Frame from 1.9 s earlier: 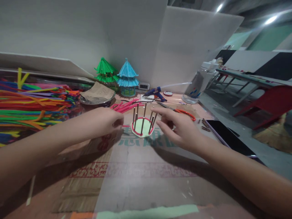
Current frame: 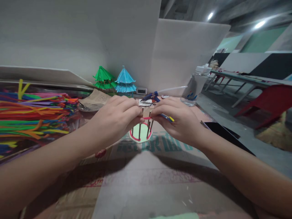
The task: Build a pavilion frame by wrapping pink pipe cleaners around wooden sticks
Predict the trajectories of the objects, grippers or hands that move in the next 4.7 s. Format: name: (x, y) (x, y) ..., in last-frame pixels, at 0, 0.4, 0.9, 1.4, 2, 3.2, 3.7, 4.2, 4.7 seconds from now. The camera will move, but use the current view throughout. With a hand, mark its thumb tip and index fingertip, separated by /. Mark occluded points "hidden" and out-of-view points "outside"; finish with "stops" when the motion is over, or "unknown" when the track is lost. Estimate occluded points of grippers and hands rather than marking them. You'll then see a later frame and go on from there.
short pink pipe cleaner piece: (146, 118) (154, 108) (145, 120) (145, 121) (147, 122) (144, 121) (145, 121) (145, 121) (147, 119)
left hand: (144, 118)/(139, 120) (139, 112)/(137, 111) (139, 118)/(142, 120) (144, 123)/(142, 121) (143, 121)/(140, 123) (137, 119)/(138, 119) (138, 119)/(140, 120) (135, 116)/(138, 116) (135, 123)/(139, 118)
right hand: (152, 115)/(150, 121) (161, 106)/(159, 110) (152, 115)/(150, 120) stops

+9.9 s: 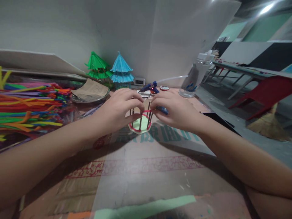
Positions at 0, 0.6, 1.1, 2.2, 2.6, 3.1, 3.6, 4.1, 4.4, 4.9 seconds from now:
short pink pipe cleaner piece: (146, 111) (146, 111) (146, 112) (146, 112) (147, 111) (150, 103) (150, 104) (149, 105) stops
left hand: (142, 113)/(142, 112) (143, 114)/(143, 110) (143, 114)/(142, 112) (144, 114)/(140, 115) (140, 115)/(143, 108) (137, 116)/(134, 115) (134, 113)/(135, 114) (134, 113)/(135, 114) (133, 112)/(134, 115) (140, 117)/(141, 110)
right hand: (153, 109)/(152, 113) (153, 110)/(152, 113) (153, 109)/(152, 113) (153, 109)/(152, 114) (153, 108)/(153, 112) (157, 104)/(156, 106) (156, 104)/(156, 107) (156, 105)/(155, 108) stops

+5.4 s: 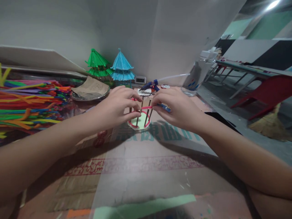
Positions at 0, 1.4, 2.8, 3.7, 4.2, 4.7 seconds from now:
short pink pipe cleaner piece: (146, 108) (147, 112) (146, 113) stops
left hand: (143, 115)/(139, 114) (140, 110)/(143, 109) (140, 111)/(140, 113) stops
right hand: (153, 106)/(153, 110) (154, 109)/(153, 114) (152, 109)/(152, 113) (153, 109)/(152, 114) (154, 110)/(152, 115) (152, 112)/(150, 116)

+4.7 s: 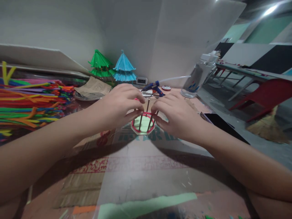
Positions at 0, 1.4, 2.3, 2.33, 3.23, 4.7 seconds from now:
short pink pipe cleaner piece: (147, 114) (157, 106) (180, 68) (181, 70) (165, 27) (128, 43)
left hand: (144, 110)/(142, 114) (159, 113)/(159, 112) (180, 73)/(172, 80) (181, 73)/(172, 82) (166, 33)/(156, 55) (132, 44)/(131, 45)
right hand: (155, 113)/(153, 116) (163, 102)/(163, 110) unknown

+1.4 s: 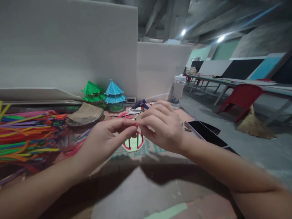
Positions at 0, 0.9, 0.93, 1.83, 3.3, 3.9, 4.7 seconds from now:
short pink pipe cleaner piece: (137, 125) (146, 98) (146, 99) (128, 81) (111, 82) (114, 99) (116, 101)
red and yellow scissors: hidden (161, 119) (161, 119) (159, 120) hidden (167, 122) (167, 122)
blue hot glue gun: (141, 104) (141, 104) (141, 104) (141, 104) (141, 104) (140, 104) (151, 94)
left hand: (138, 130)/(140, 128) (145, 102)/(143, 105) (146, 103)/(144, 106) (129, 85)/(126, 95) (113, 84)/(114, 82) (114, 102)/(112, 107) (115, 103)/(113, 108)

